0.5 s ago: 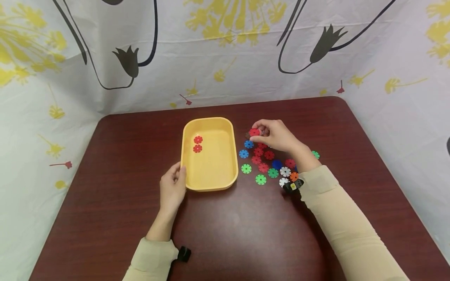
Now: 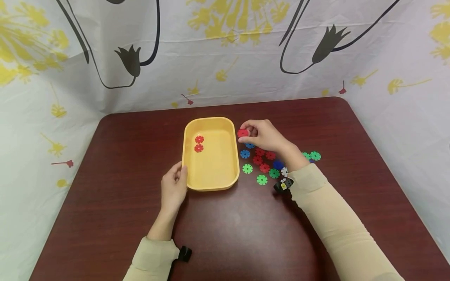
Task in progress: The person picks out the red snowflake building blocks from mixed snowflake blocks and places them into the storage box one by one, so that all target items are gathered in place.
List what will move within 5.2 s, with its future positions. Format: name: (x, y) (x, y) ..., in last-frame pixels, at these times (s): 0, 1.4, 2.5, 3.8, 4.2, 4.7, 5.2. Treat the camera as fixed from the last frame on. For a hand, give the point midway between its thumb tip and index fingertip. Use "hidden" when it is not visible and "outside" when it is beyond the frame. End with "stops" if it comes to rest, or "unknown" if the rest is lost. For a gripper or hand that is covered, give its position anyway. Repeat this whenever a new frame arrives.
red snowflake block: (243, 133) (216, 139) (198, 146) (197, 157) stops
right hand: (244, 136) (216, 140) (199, 150) (200, 154) (205, 142) (221, 139) (236, 137)

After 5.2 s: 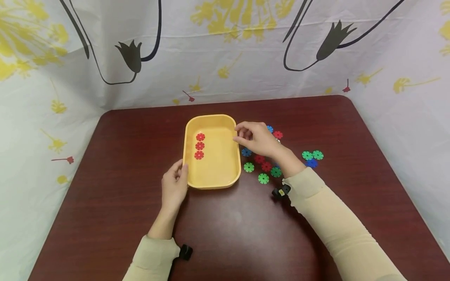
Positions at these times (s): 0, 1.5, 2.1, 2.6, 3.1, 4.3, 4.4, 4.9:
red snowflake block: (272, 154) (272, 154) (272, 154) (273, 154) (275, 151) (267, 140) (265, 139) (256, 137)
right hand: (238, 135) (270, 146) (275, 154) (276, 156) (275, 154) (268, 141) (266, 140) (257, 139)

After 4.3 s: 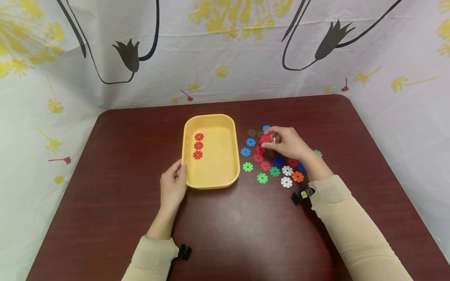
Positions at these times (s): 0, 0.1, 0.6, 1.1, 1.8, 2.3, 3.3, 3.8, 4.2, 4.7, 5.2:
red snowflake block: (266, 140) (264, 139) (255, 136) (244, 138) (235, 140) (228, 142) (207, 149) (199, 152) (197, 155) (198, 159) (198, 164)
right hand: (267, 140) (265, 140) (255, 138) (245, 140) (236, 141) (229, 144) (208, 151) (201, 157) (198, 158) (200, 164) (201, 165)

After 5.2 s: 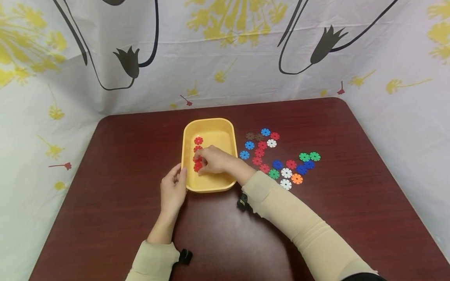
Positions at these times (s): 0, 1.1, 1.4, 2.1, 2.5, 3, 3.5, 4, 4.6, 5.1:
right hand: (200, 168) (233, 149) (251, 144) (278, 150) (288, 156) (294, 161) (295, 165) (295, 165) (294, 164) (290, 162)

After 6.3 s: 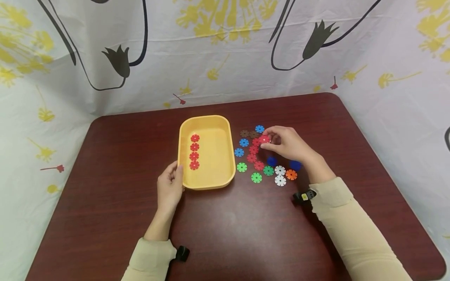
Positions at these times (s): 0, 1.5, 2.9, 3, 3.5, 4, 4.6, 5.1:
red snowflake block: (264, 140) (219, 149) (195, 165) (195, 167) (195, 177) stops
right hand: (266, 142) (221, 152) (197, 169) (197, 171) (199, 180) (198, 166) (215, 149) (232, 140)

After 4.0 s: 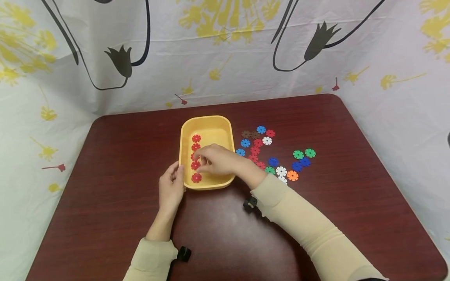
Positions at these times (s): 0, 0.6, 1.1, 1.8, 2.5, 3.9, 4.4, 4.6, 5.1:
red snowflake block: (253, 158) (253, 158) (253, 158) (253, 158) (253, 158) (252, 158) (253, 156) (254, 157) (251, 143)
right hand: (200, 166) (216, 149) (234, 140) (247, 142) (256, 156) (257, 161) (254, 159) (255, 160) (252, 145)

